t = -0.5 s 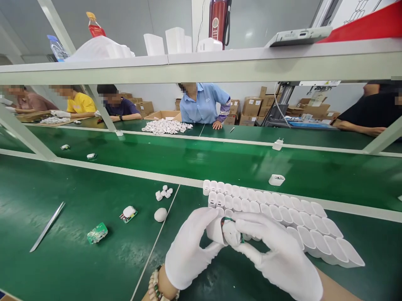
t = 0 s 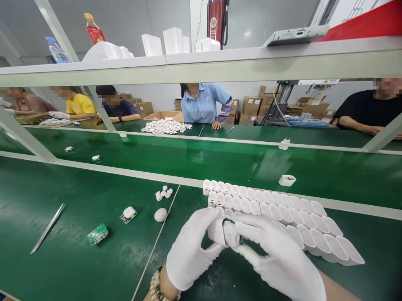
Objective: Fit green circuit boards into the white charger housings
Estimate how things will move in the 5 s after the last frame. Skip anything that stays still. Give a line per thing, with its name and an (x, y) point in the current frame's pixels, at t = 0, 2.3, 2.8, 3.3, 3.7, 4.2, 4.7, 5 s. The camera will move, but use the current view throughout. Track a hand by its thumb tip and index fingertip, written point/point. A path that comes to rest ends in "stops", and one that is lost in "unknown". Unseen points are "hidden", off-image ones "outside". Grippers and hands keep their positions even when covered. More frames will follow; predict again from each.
white charger housing: (217, 231) hidden (251, 179) stops
white charger housing: (206, 187) (206, 187) (209, 195) (214, 205) (218, 215) (225, 229) (225, 233) (224, 232)
green circuit board with white putty: (128, 215) (128, 215) (128, 215) (174, 185) (246, 208) (236, 228) (238, 233) (237, 232)
left hand: (219, 238)/(220, 213) (202, 207)/(204, 192) unknown

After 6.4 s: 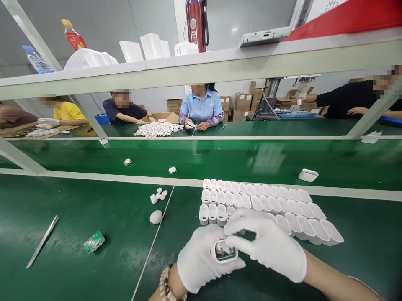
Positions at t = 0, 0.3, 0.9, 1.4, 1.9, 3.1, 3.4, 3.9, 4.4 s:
white charger housing: (225, 252) (227, 256) (226, 248) (215, 232) hidden (244, 175) stops
green circuit board with white putty: (225, 250) (228, 256) (226, 249) (224, 226) hidden hidden hidden hidden hidden
white charger housing: (203, 214) (203, 214) (203, 214) (201, 219) (199, 222) (188, 245) (192, 242) (192, 240) (205, 249)
green circuit board with white putty: (172, 170) (172, 170) (172, 170) (172, 170) (172, 170) (193, 250) (200, 245) (199, 239) (204, 250)
left hand: (243, 261)/(230, 249) (245, 268)/(231, 262) (239, 255)/(229, 253) (219, 230)/(220, 212) (201, 228)/(204, 219) (195, 231)/(207, 226) (198, 232)/(208, 226) (194, 226)/(208, 222) (225, 259)/(224, 230)
right hand: (227, 239)/(224, 243) (227, 241)/(230, 252) (229, 236)/(232, 246) (219, 234)/(213, 232) (216, 166)/(219, 165) (220, 246)/(214, 246) (226, 247)/(220, 255) (222, 250)/(205, 228) (208, 261)/(201, 227)

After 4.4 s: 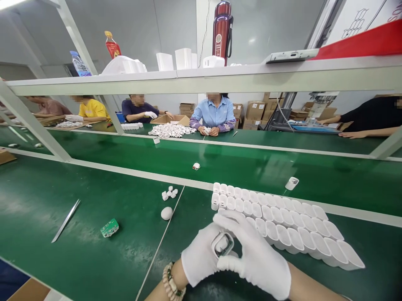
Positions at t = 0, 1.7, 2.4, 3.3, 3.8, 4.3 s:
white charger housing: (222, 244) (225, 253) (245, 174) (264, 182) stops
green circuit board with white putty: (222, 244) (226, 253) hidden hidden hidden hidden
white charger housing: (215, 201) (215, 201) (215, 201) (212, 216) (215, 229) (216, 230)
green circuit board with white putty: (197, 166) (197, 166) (197, 166) (234, 191) (229, 228) (227, 231)
left hand: (235, 261)/(235, 233) (245, 272)/(237, 271) (209, 220)/(217, 206) (216, 228)/(211, 205) (224, 236)/(222, 215) (225, 240)/(221, 214)
right hand: (219, 259)/(214, 226) (232, 252)/(226, 252) (243, 175)/(248, 177) (235, 197)/(229, 181) (239, 236)/(236, 238) (235, 238)/(237, 243)

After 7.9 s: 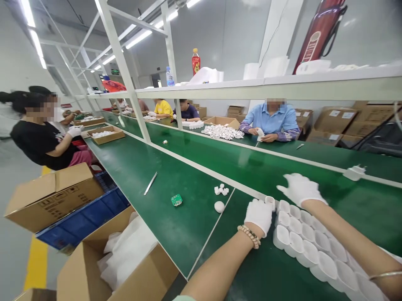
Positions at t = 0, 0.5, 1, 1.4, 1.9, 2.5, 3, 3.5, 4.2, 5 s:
white charger housing: hidden hidden (282, 204) (315, 237) (320, 238) (333, 243) (344, 285) (342, 276) (363, 210) outside
green circuit board with white putty: (177, 200) (224, 200) (296, 201) (312, 240) (311, 252) (296, 249) (298, 285) (293, 274) hidden hidden
white charger housing: hidden hidden hidden hidden hidden hidden (285, 232) (285, 232) (285, 232) (277, 229)
rows of white charger housings: (323, 249) (323, 249) (323, 249) (323, 249) (323, 249) (323, 249) (323, 249) (323, 249) (323, 249) (382, 273)

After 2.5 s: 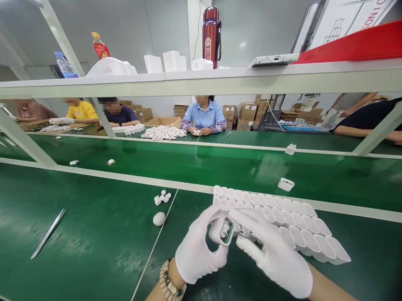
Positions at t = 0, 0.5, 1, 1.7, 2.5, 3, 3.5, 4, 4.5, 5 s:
white charger housing: (221, 231) (237, 262) (234, 256) (245, 185) (296, 199) stops
green circuit board with white putty: (226, 231) (232, 263) (229, 254) hidden hidden hidden hidden hidden hidden hidden
white charger housing: hidden (216, 221) (216, 221) (216, 221) (214, 219) (200, 225) stops
egg-shaped white putty lump: (159, 218) (159, 218) (159, 218) (159, 218) (159, 218) (159, 218) (159, 218) (159, 218) (159, 218) (164, 244)
rows of white charger housings: (275, 217) (275, 217) (275, 217) (275, 217) (266, 220) (252, 220) stops
left hand: (225, 241)/(222, 205) (248, 283)/(238, 218) (248, 275)/(234, 213) (209, 211)/(201, 190) unknown
right hand: (235, 239)/(225, 217) (236, 250)/(238, 267) (234, 242)/(235, 258) (243, 186)/(243, 188) (324, 210)/(307, 197) (305, 204)/(300, 197) (281, 261)/(278, 240) outside/(181, 268) outside/(166, 265) (185, 262)/(178, 256)

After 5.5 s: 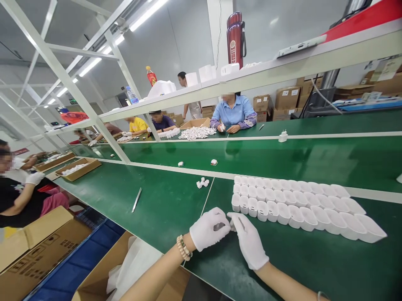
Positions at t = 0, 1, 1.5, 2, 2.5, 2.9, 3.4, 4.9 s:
white charger housing: (236, 203) (236, 203) (236, 203) (231, 200) (227, 205) stops
green circuit board with white putty: (214, 162) (214, 162) (214, 162) (225, 153) (228, 185) (230, 201) stops
egg-shaped white putty lump: (219, 226) hidden hidden hidden hidden (214, 187) stops
left hand: (226, 225)/(226, 226) (210, 209)/(208, 208) (222, 204)/(227, 197) (232, 203)/(231, 205) (231, 203)/(234, 197) (229, 202)/(224, 186) stops
right hand: (234, 216)/(227, 217) (232, 204)/(231, 210) (228, 157)/(227, 156) (234, 158)/(235, 158) (242, 206)/(239, 191) (233, 224)/(240, 217) (232, 224)/(240, 221) (239, 215)/(240, 219)

